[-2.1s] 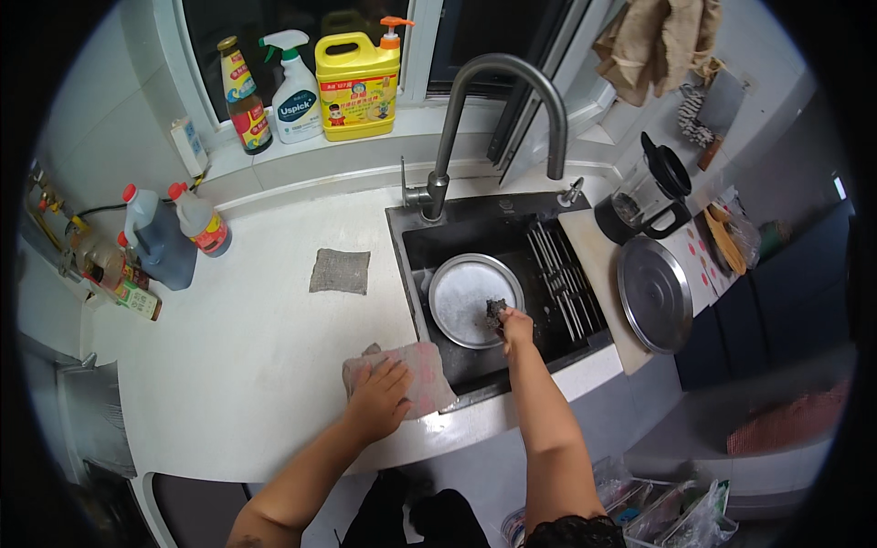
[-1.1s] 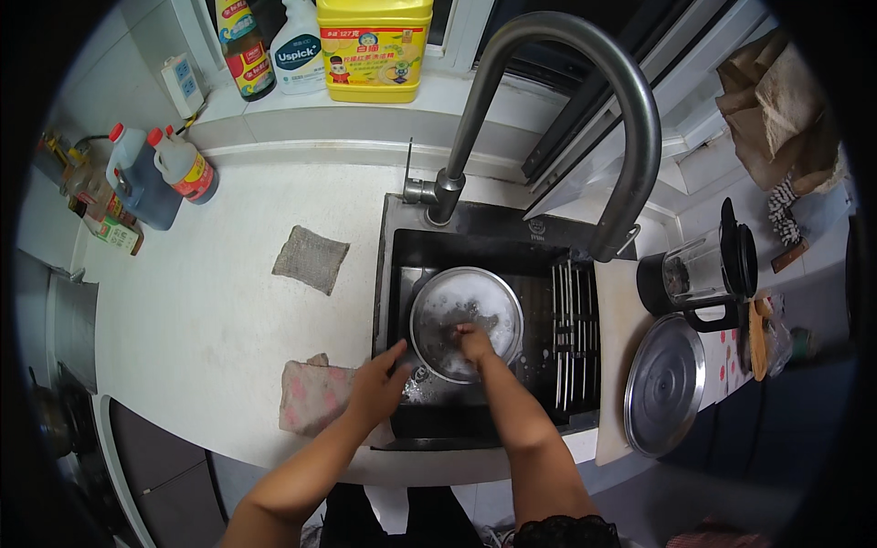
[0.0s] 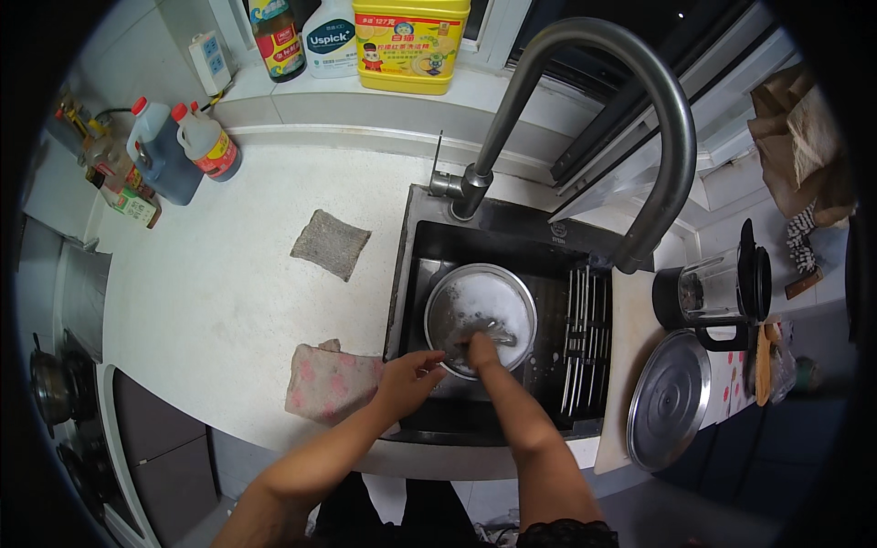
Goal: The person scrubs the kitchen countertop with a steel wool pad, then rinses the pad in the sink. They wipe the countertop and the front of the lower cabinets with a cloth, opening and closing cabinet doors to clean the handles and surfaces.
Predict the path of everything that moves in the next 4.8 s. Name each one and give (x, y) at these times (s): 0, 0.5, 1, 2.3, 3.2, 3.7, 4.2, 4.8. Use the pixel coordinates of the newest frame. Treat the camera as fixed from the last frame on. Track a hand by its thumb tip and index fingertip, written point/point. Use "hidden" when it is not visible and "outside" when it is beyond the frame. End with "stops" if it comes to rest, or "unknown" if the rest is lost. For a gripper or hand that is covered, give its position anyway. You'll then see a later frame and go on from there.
steel wool pad: (467, 338) (464, 345) (471, 337) (310, 307) stops
pink and grey cloth: (333, 384) (333, 384) (333, 384) (351, 397) (523, 431) (577, 442) (390, 429) (521, 438)
left hand: (443, 369)/(441, 354) (436, 360)/(437, 343) (383, 383)/(384, 363) (308, 415)/(315, 400) (413, 471)/(441, 445) (416, 470)/(445, 448) (353, 459)/(391, 466) (324, 453)/(345, 447)
right hand: (468, 343)/(466, 343) (475, 350)/(471, 333) (467, 342)/(470, 325) (326, 409)/(325, 386) (500, 445)/(534, 448) (572, 453)/(576, 447) (374, 428)/(385, 427) (509, 447)/(528, 439)

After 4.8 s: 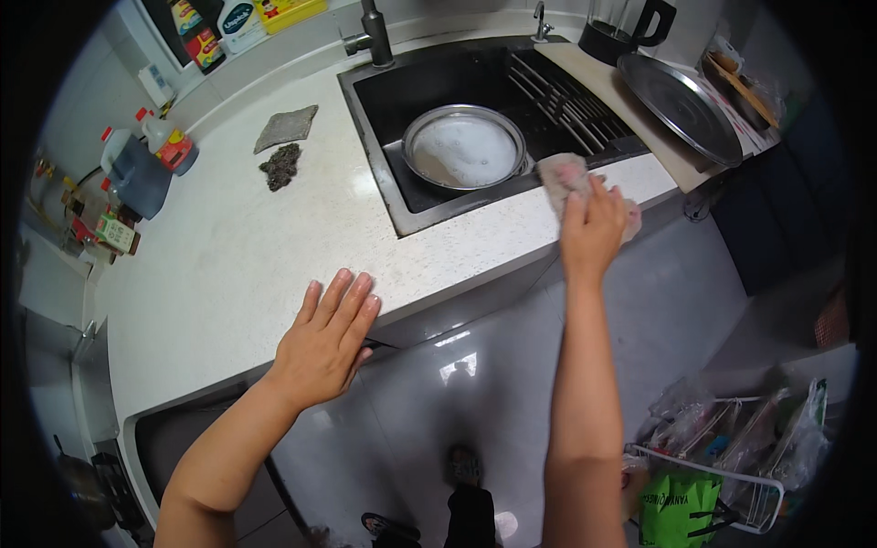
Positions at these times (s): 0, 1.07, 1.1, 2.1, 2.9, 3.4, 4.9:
pink and grey cloth: (578, 190) (218, 366) (215, 370) (155, 390) (139, 395) (308, 302) (452, 269)
left hand: (361, 351)/(373, 296) (211, 388)/(202, 374) (210, 389)/(201, 374) (184, 434)/(160, 426) (150, 489)/(135, 478) (148, 496)/(131, 479) (254, 338)/(199, 356)
right hand: (573, 196)/(585, 182) (210, 371)/(187, 368) (207, 376)/(182, 374) (159, 403)/(141, 392) (157, 398)/(141, 404) (318, 318)/(303, 301) (454, 252)/(475, 224)

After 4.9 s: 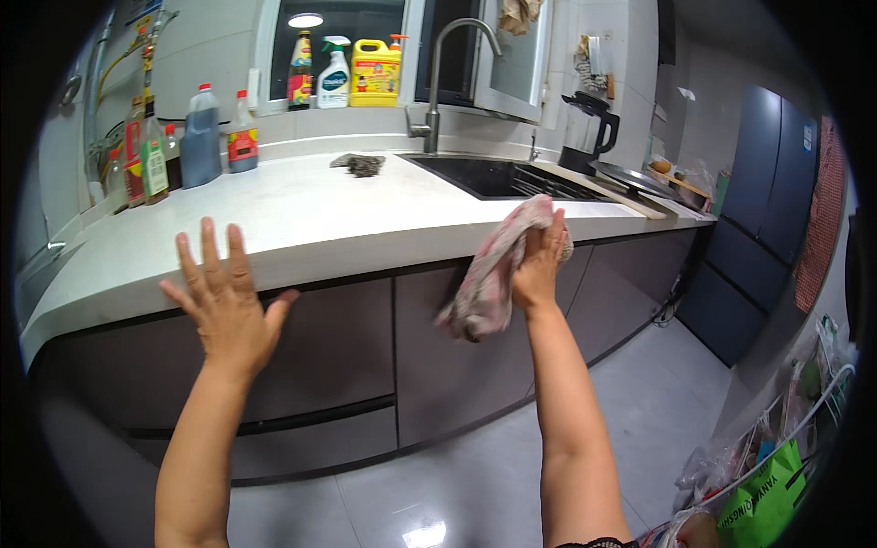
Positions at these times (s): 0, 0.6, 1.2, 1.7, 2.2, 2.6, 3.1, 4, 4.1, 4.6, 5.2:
pink and grey cloth: (500, 267) (541, 224) (129, 297) (54, 328) hidden hidden hidden hidden hidden hidden hidden
left hand: (277, 291)/(233, 224) (287, 309)/(242, 235) (136, 382)/(122, 332) unknown
right hand: (503, 249)/(527, 207) (547, 200)/(553, 191) (101, 297)/(110, 285) (38, 320)/(41, 309) unknown

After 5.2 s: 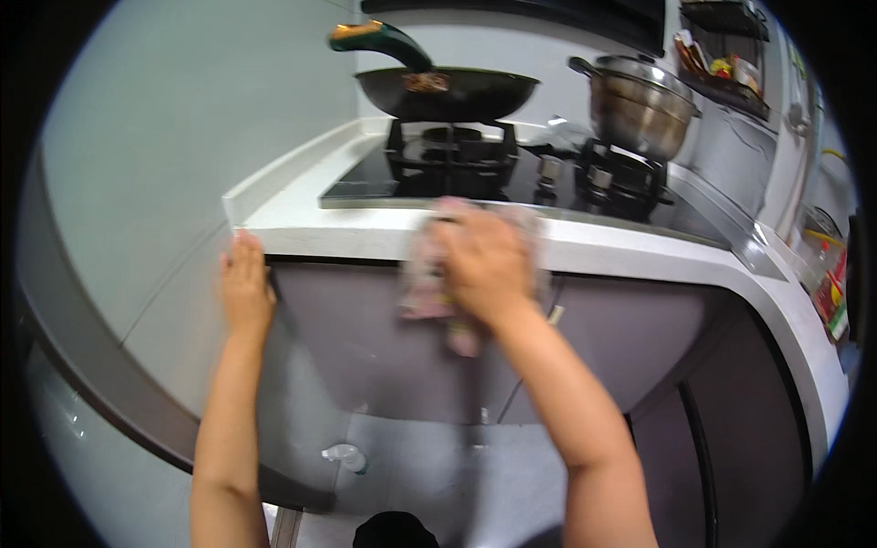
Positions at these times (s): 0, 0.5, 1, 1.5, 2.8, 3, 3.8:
pink and grey cloth: (466, 267) (323, 236) (306, 249) (622, 269) (609, 325) (688, 307) (709, 318)
left hand: (258, 272)/(254, 237) (277, 282)/(272, 253) (274, 294)/(269, 257) (427, 285)/(433, 228) (451, 254)/(445, 214) (434, 247)/(428, 207) (409, 232)/(405, 193)
right hand: (450, 258)/(442, 230) (296, 235)/(291, 214) (295, 240)/(288, 220) (604, 277)/(619, 239) (595, 310)/(632, 298) (690, 292)/(701, 288) (718, 293)/(729, 286)

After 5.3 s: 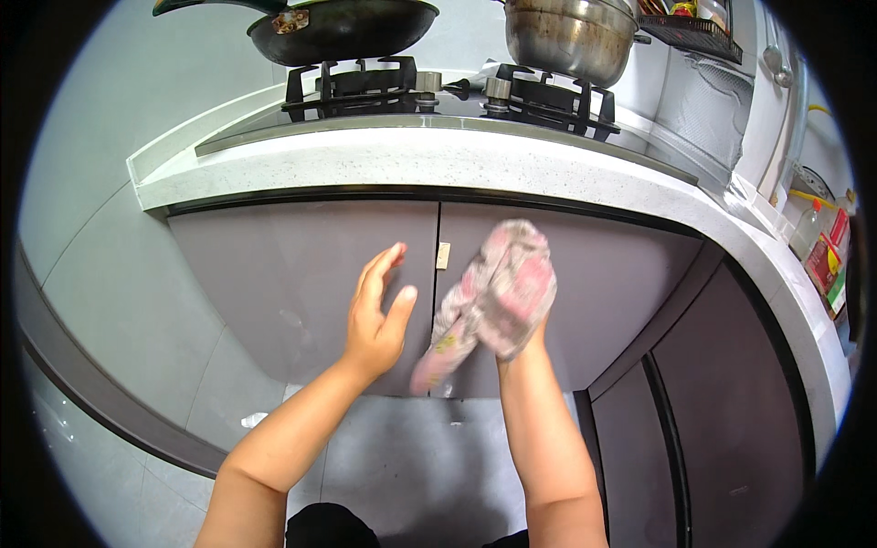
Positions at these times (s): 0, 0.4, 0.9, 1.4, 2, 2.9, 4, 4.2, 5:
pink and grey cloth: (496, 295) (523, 276) (549, 303) (570, 307) (686, 269) (682, 296) (708, 290) (636, 407) (571, 312)
grey cabinet door with beige tab: (555, 304) (559, 314) (565, 331) (561, 405) (603, 385) (616, 380) (664, 410) (622, 400) (550, 353)
left hand: (409, 291)/(395, 247) (423, 237)/(416, 211) (473, 225)/(460, 199) (525, 332)/(522, 308) (541, 357)/(547, 352) (564, 400)/(575, 398) (623, 477)/(639, 423) (582, 419)/(585, 372) (484, 316)/(482, 269)
right hand: (492, 253)/(495, 242) (497, 242)/(506, 226) (516, 274)/(524, 264) (535, 362)/(506, 313) (690, 255)/(699, 237) (699, 258)/(700, 228) (713, 322)/(701, 283) (675, 368)/(654, 313) (599, 283)/(597, 265)

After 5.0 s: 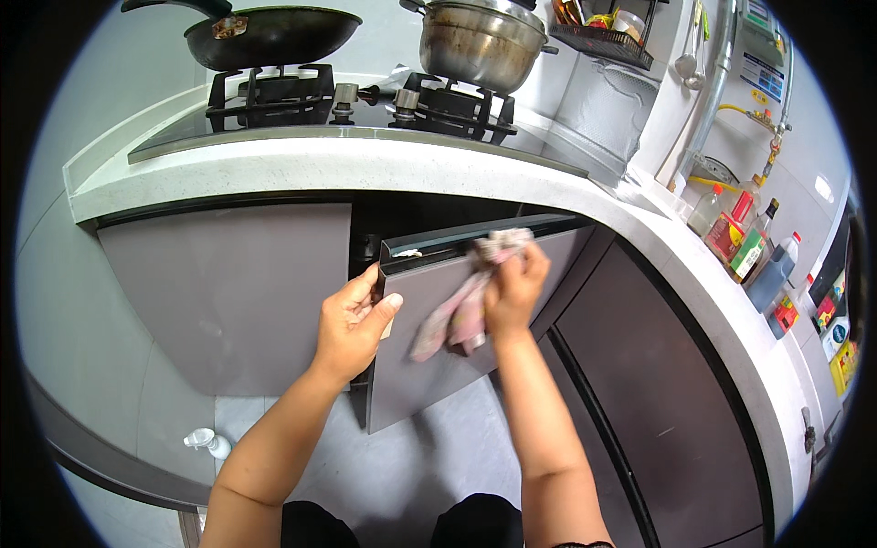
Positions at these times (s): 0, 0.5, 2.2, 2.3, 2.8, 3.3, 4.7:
pink and grey cloth: (473, 292) (584, 254) (429, 306) (419, 288) (538, 280) (443, 360) (410, 279)
grey cabinet door with beige tab: (459, 329) (472, 323) (495, 311) (486, 308) (466, 310) (447, 299) (459, 292)
left hand: (397, 301)/(391, 260) (411, 315)/(405, 273) (380, 296)/(397, 295) (374, 300)/(393, 293) (362, 299)/(374, 285) (340, 299)/(347, 291) (362, 263)/(349, 274)
right hand: (496, 265)/(493, 250) (577, 254)/(589, 230) (441, 308)/(438, 279) (416, 305)/(416, 279) (565, 254)/(569, 246) (468, 336)/(470, 330) (448, 216)/(436, 196)

